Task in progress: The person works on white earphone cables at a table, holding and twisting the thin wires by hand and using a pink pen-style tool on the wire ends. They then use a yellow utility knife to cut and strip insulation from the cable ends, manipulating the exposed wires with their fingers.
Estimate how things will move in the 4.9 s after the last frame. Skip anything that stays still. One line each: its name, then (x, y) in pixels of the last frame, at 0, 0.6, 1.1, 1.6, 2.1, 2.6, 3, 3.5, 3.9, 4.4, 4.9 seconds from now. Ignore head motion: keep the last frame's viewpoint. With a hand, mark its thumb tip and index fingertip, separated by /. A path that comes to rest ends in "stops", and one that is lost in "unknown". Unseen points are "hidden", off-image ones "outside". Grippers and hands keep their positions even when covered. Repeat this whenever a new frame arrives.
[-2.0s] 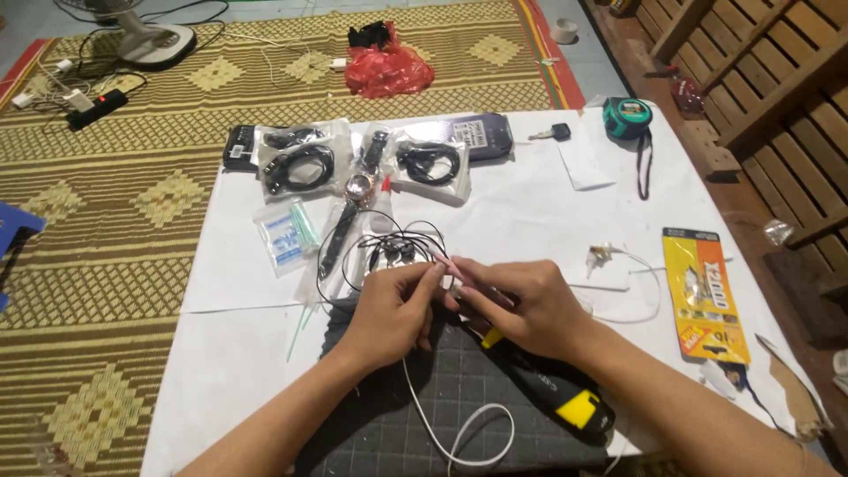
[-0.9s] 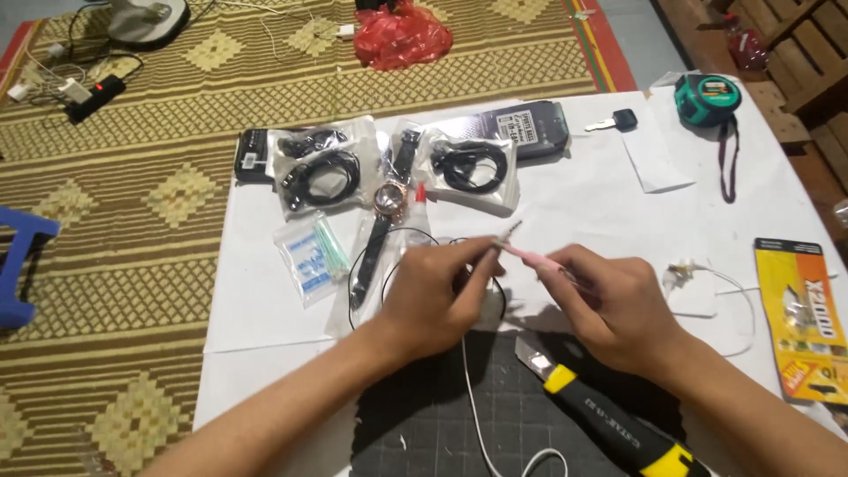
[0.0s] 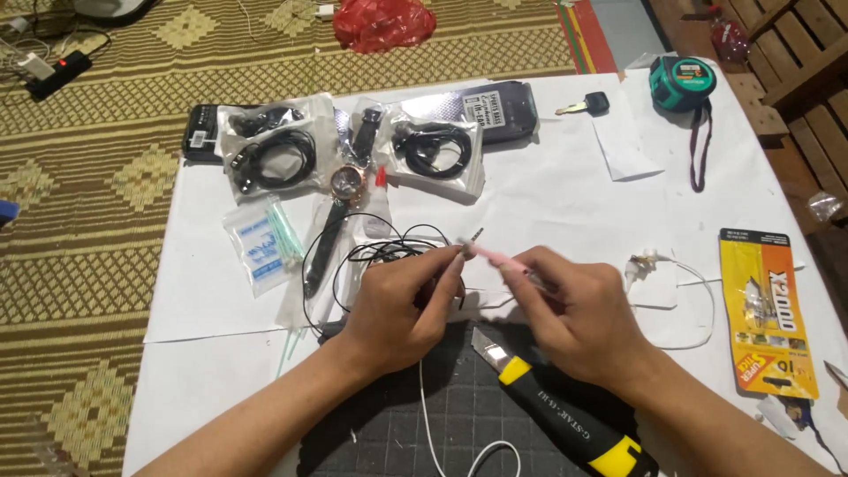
white earphones with cable: (421, 378) (419, 374) (420, 386) (422, 389) (466, 331) (495, 192) (535, 290) (533, 303) (569, 293) (505, 248) (539, 221)
pink pen-style tool: (510, 266) (505, 257) (507, 265) (512, 263) (487, 286) (637, 172) (575, 199) (588, 203) (590, 200) (681, 211) (708, 173)
small glue tube with white nozzle: (641, 265) (641, 265) (641, 265) (641, 265) (641, 265) hidden hidden hidden hidden (642, 267) (629, 235)
left hand: (460, 270)/(473, 255) (456, 265)/(468, 261) (455, 269)/(467, 260) (459, 270)/(472, 253) (440, 167)/(452, 160) (200, 108)/(227, 113) (457, 283)/(464, 238) (514, 318)/(497, 318) (575, 326)/(596, 306) (478, 215)/(491, 206) (529, 228)/(542, 194)
right hand: (505, 276)/(499, 280) (505, 269)/(499, 267) (500, 274)/(493, 271) (508, 273)/(501, 271) (460, 383)/(458, 328) (588, 212)/(609, 216) (532, 238)/(552, 239) (551, 243)/(555, 236) (559, 218)/(570, 244) (657, 291)/(672, 252) (643, 235)/(654, 206)

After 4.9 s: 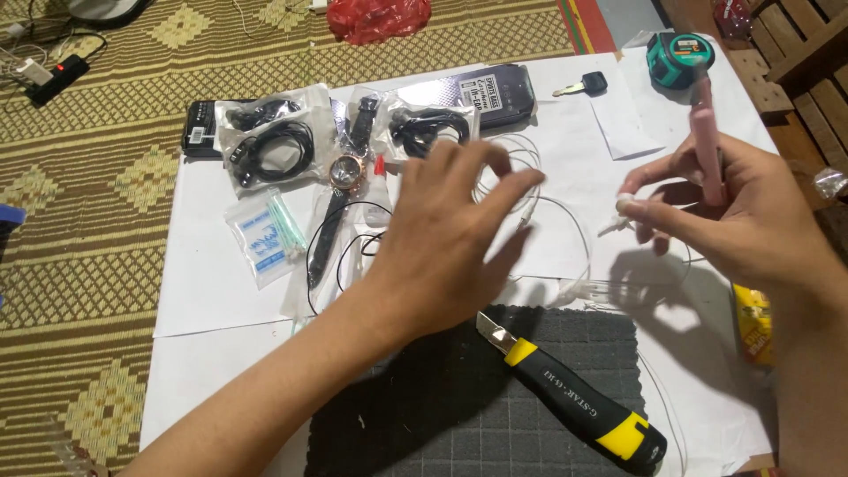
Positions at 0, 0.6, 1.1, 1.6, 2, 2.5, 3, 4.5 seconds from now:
white earphones with cable: (530, 205) (515, 220) (525, 212) (526, 211) (510, 211) (503, 214) stops
pink pen-style tool: (706, 148) (609, 195) (681, 165) (705, 148) (550, 277) (512, 296) (507, 297) (521, 277)
small glue tube with white nozzle: (625, 216) (623, 219) (622, 220) (601, 171) stops
left hand: (520, 213)/(532, 177) (517, 270)/(513, 268) (505, 256)/(491, 236) (492, 261)/(499, 255) (439, 275)/(434, 258) (447, 294)/(443, 278) (444, 293)/(440, 286) (453, 289)/(452, 276)
right hand: (640, 216)/(650, 185) (577, 253)/(591, 244) (634, 228)/(659, 200) (627, 180)/(652, 138) (545, 279)/(562, 306) (503, 307)/(520, 311) (497, 308)/(512, 308) (504, 282)/(522, 288)

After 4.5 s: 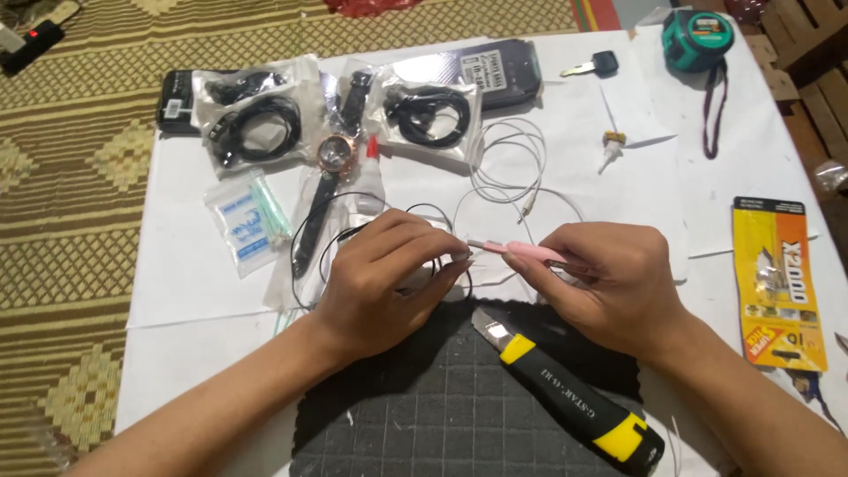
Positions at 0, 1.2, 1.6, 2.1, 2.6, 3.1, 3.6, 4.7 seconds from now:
white earphones with cable: (517, 188) (510, 186) (516, 191) (510, 196) (511, 197) (511, 197) (513, 197) (502, 198)
pink pen-style tool: (533, 253) (522, 262) (506, 266) (500, 273) (495, 278) (500, 276) (495, 278) (494, 239)
left hand: (461, 265)/(461, 251) (462, 263)/(465, 239) (461, 270)/(466, 250) (463, 269)/(464, 251) (454, 268)/(461, 250) (462, 271)/(465, 254) (464, 277)/(470, 248) (455, 242)/(462, 223)
right hand: (515, 259)/(532, 265) (507, 271)/(523, 249) (500, 274)/(510, 268) (500, 282)/(495, 276) (496, 283)/(496, 282) (500, 277)/(497, 276) (495, 286)/(497, 282) unknown

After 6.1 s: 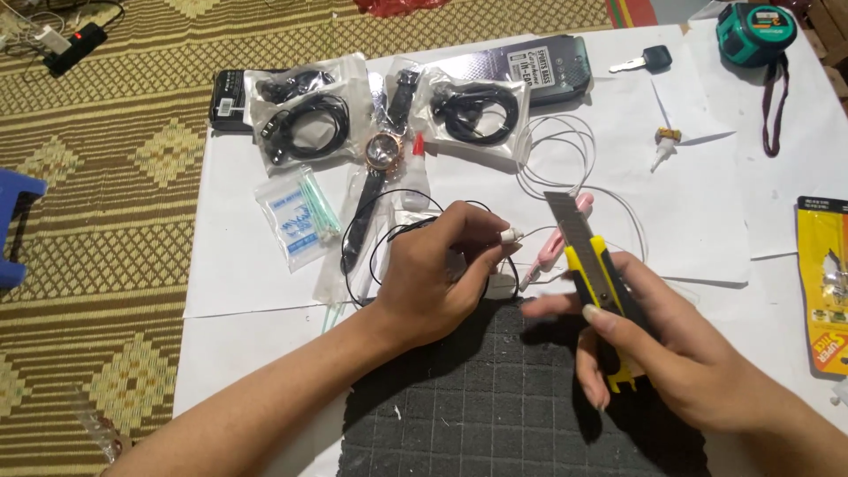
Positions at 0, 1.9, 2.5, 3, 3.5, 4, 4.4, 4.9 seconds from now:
yellow and black utility knife: (600, 294) (540, 308) (497, 372) stops
left hand: (504, 253)/(500, 236) (517, 249)/(525, 285) (545, 288)/(533, 326) (543, 288)/(525, 323) (548, 294)/(527, 334) (543, 285)/(527, 323) stops
right hand: (605, 316)/(565, 260) (773, 277)/(678, 161) (732, 383)/(658, 188) (596, 368)/(637, 198) (669, 204)/(620, 157) (670, 215)/(615, 161) (648, 226)/(612, 165) (627, 242)/(598, 176)

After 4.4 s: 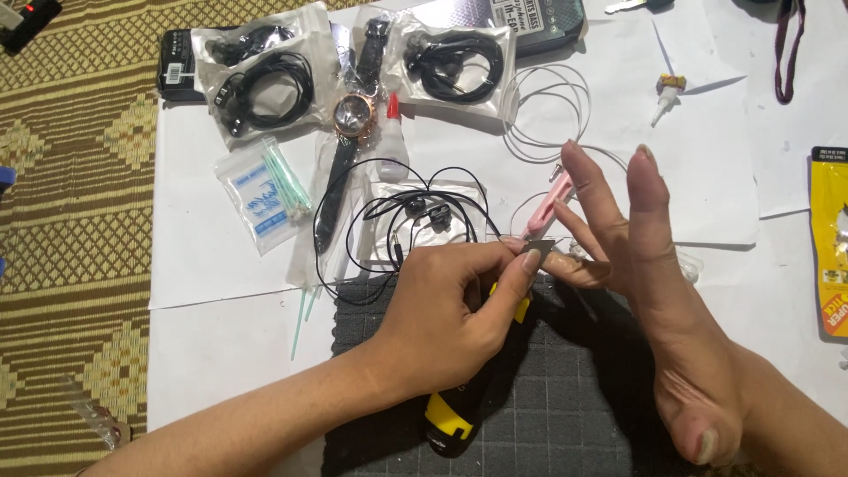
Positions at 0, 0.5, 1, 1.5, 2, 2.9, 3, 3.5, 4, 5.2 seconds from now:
white earphones with cable: (551, 146) (551, 146) (551, 146) (551, 146) (551, 146) (569, 133) (567, 140) (566, 157) stops
yellow and black utility knife: (486, 364) (487, 364) (488, 368) (551, 292) (709, 204) (687, 194) (672, 199) (571, 289) (557, 276) (548, 280)
left hand: (531, 267)/(517, 306) (532, 268)/(521, 311) (542, 284)/(528, 323) (509, 217)/(507, 217) (553, 290)/(550, 270) (594, 255)/(581, 237) (591, 251)/(578, 233) (521, 282)/(504, 243) (489, 244)/(484, 195) (482, 238)/(473, 174)
right hand: (652, 196)/(612, 119) (627, 215)/(597, 133) (645, 224)/(763, 103) (582, 276)/(613, 153) (663, 226)/(653, 160) (675, 208)/(637, 157) (666, 214)/(625, 164) (569, 324)/(526, 289) (560, 319)/(524, 281) (550, 320)/(518, 275)

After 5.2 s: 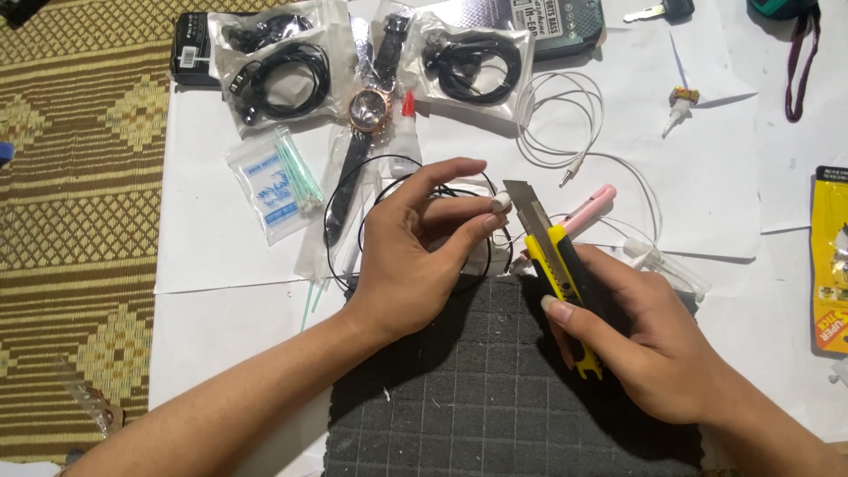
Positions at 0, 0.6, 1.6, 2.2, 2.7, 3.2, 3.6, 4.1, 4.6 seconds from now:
white earphones with cable: (572, 152) (573, 142) (578, 144) (578, 148) (577, 143) (578, 144) (580, 144) (582, 136) (577, 141)
left hand: (493, 228)/(488, 165) (500, 222)/(496, 194) (487, 221)/(492, 175) (491, 219)/(488, 184) (492, 210)/(490, 189) (488, 204)/(486, 190) (493, 214)/(491, 205) (503, 221)/(492, 195) (494, 217)/(468, 150)
right hand: (555, 309)/(525, 266) (552, 307)/(524, 269) (549, 307)/(525, 268) (544, 313)/(525, 286) (550, 315)/(527, 294) (546, 315)/(521, 295) (546, 314)/(527, 303) (548, 308)/(529, 303) (549, 315)/(524, 295)

